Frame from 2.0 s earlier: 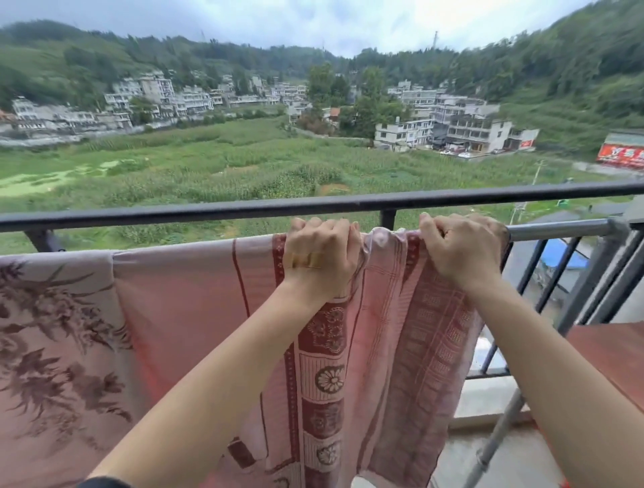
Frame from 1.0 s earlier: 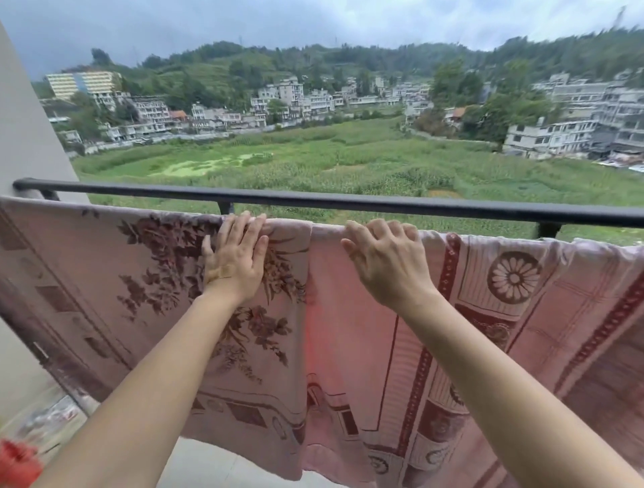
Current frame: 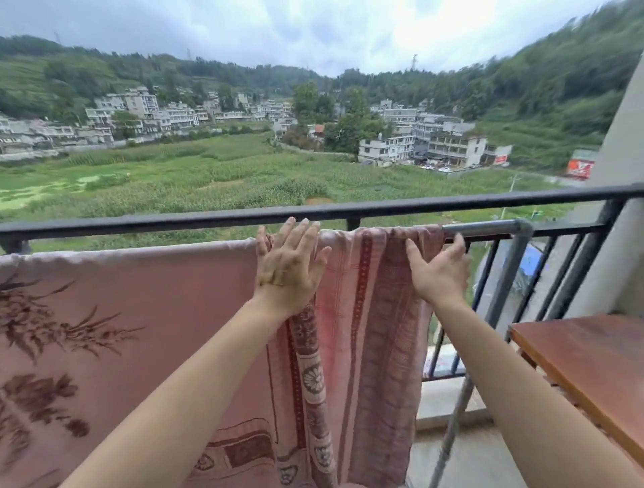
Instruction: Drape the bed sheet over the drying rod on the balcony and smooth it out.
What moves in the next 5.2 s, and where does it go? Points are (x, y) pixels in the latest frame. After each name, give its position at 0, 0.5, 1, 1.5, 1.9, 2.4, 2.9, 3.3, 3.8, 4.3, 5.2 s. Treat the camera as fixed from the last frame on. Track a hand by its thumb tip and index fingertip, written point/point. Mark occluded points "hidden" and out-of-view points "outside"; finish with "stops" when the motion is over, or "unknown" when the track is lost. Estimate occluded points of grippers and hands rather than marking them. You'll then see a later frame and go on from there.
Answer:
pink patterned bed sheet: (191, 362) (270, 344) (285, 335) (273, 350) (274, 354) (308, 357) (308, 364) (272, 355) (218, 369) (151, 408) (198, 374)
left hand: (326, 250)/(315, 227) (429, 219)/(420, 220) (443, 213)/(442, 217) (423, 237)/(416, 234) (447, 235)/(429, 220) (438, 255)/(409, 243) (440, 251)/(414, 237) (503, 312)/(469, 306) (456, 344)/(453, 347) (438, 374)/(451, 379) (408, 269)/(386, 248)
right hand: (411, 244)/(450, 236) (532, 219)/(529, 236) (545, 199)/(532, 214) (508, 243)/(498, 262) (517, 249)/(494, 271) (495, 354)/(495, 359) (470, 358)/(472, 365) (454, 369)/(458, 374) (450, 343)/(435, 337) (440, 324)/(444, 337) (446, 248)/(429, 239)

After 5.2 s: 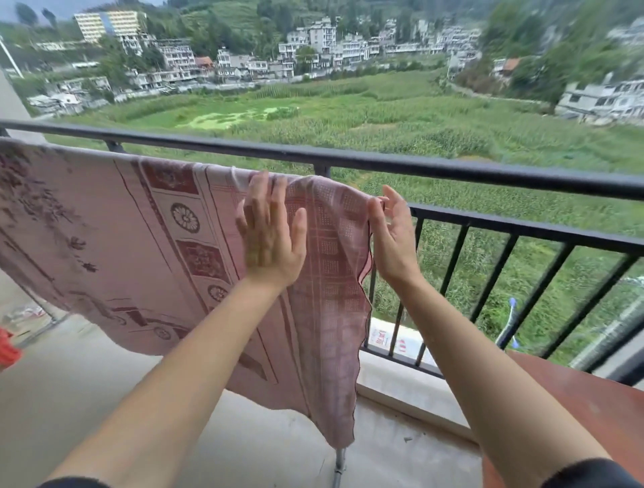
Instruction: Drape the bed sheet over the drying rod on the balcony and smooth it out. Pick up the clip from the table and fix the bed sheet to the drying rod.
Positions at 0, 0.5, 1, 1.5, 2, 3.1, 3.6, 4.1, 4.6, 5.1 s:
pink patterned bed sheet: (171, 257) (186, 270) (336, 381) (336, 381) (336, 381) (273, 243) (256, 252) (258, 251) (256, 254) (426, 407)
pale gray clothes clip: outside outside outside outside outside (455, 343) (426, 304) (422, 288) (394, 291) hidden
left hand: (299, 210)/(282, 180) (282, 196)/(277, 186) (458, 395)/(463, 363) outside outside (380, 313)/(389, 290) (384, 259)/(385, 266) (383, 260)/(386, 270) (388, 268)/(393, 274) (468, 287)/(466, 270)
right hand: (373, 201)/(377, 189) (368, 202)/(363, 209) (523, 425)/(530, 415) outside outside (441, 347)/(444, 337) (428, 316)/(430, 300) (432, 299)/(432, 286) (404, 301)/(405, 285) (507, 359)/(525, 335)

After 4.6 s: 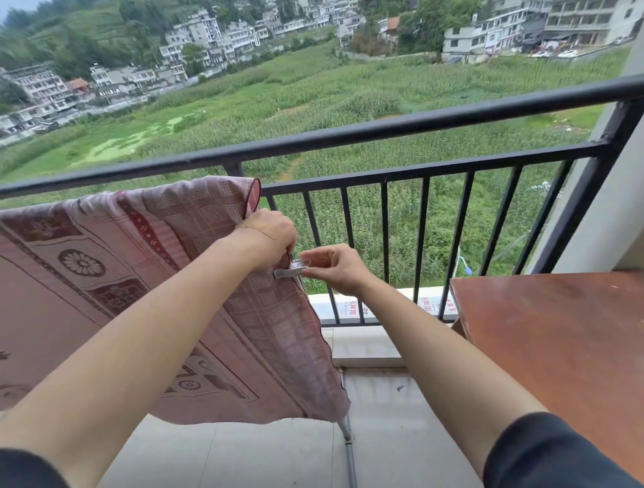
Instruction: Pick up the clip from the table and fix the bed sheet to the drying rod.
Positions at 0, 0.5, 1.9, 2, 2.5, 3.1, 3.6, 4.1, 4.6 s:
pink patterned bed sheet: (131, 282) (354, 372) (354, 372) (354, 372) (354, 372) (354, 372) (233, 290) (268, 326) (271, 317)
pale gray clothes clip: hidden hidden outside outside (349, 367) (318, 358) (369, 345) (351, 354) (354, 360)
left hand: (278, 249)/(287, 253) (354, 242)/(351, 225) outside/(537, 463) (530, 459)/(517, 427) (278, 395)/(263, 373) (294, 396)/(302, 370) (314, 356)/(334, 331) (310, 370)/(320, 363) (352, 367)/(342, 350)
right hand: (304, 276)/(304, 259) (414, 297)/(425, 268) outside outside (349, 378)/(348, 367) (336, 368)/(340, 363) (366, 364)/(376, 369) (350, 369)/(351, 370) (351, 378)/(353, 376)

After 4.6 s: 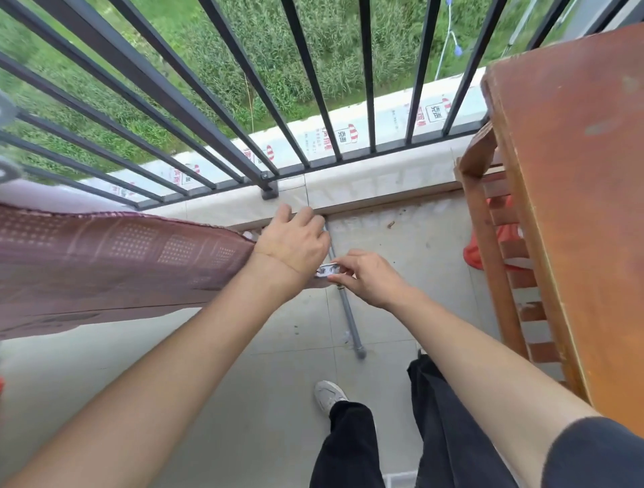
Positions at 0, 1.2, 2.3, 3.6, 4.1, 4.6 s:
pink patterned bed sheet: (101, 267) (158, 268) (101, 136) stops
pale gray clothes clip: (328, 270) (308, 257) (301, 293) (301, 293) hidden hidden
pale gray clothes clip: outside outside outside (449, 304) outside outside
left hand: (328, 272)/(308, 246) (273, 261)/(283, 256) (596, 460)/(601, 378) (328, 427)/(291, 351) outside outside
right hand: (330, 276)/(332, 269) (305, 261)/(304, 253) outside (474, 375)/(480, 348) outside outside

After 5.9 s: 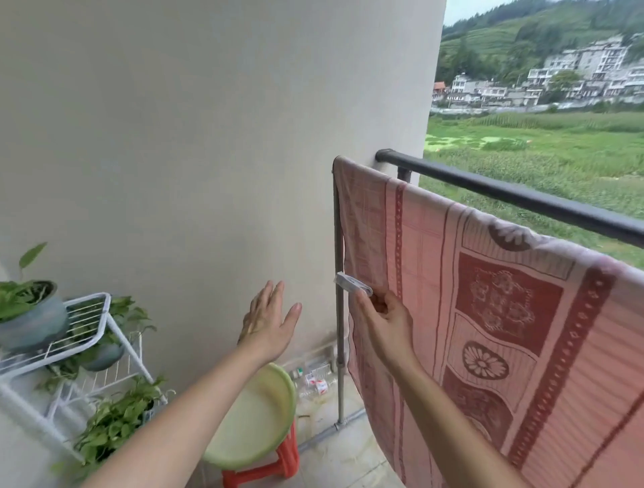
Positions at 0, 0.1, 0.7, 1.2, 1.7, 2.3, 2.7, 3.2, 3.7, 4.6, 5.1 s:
pink patterned bed sheet: (493, 337) (493, 337) (493, 356) (488, 363) (511, 362) (504, 367) (509, 370) (497, 360) (497, 365) (491, 363) (530, 397)
pale gray clothes clip: (353, 285) (345, 239) (342, 142) (334, 156) (333, 160) (328, 176) (325, 172) (310, 173) (317, 194) (321, 200) (322, 200)
left hand: (295, 302)/(278, 281) (294, 265)/(278, 248) (343, 196)/(345, 201) (321, 195)/(328, 208) (332, 232)/(346, 224) (332, 241)/(335, 244) (338, 218)/(347, 219) (335, 215)/(348, 218) (334, 216)/(342, 218) (333, 216)/(340, 219) (313, 226)/(317, 228)
right hand: (360, 291)/(359, 290) (351, 247)/(351, 245) (342, 148)/(360, 137) (330, 155)/(349, 151) (330, 158)/(342, 151) (326, 173)/(337, 164) (324, 168)/(334, 164) (307, 166)/(315, 166) (312, 189)/(317, 187) (309, 195)/(319, 192) (328, 199)/(333, 181)

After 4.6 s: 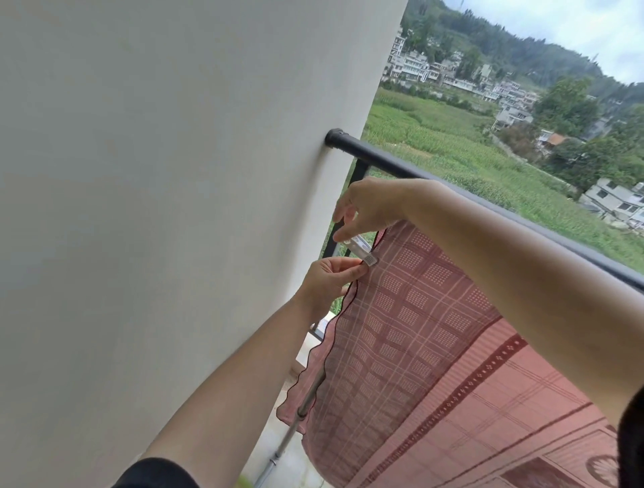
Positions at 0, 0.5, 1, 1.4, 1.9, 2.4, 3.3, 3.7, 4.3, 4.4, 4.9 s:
pink patterned bed sheet: (458, 372) (503, 403) stops
left hand: (367, 269)/(368, 269) (314, 279)/(316, 278) (459, 414)/(452, 388) outside unknown
right hand: (332, 236)/(333, 223) (395, 258)/(404, 225) outside/(631, 476) outside unknown

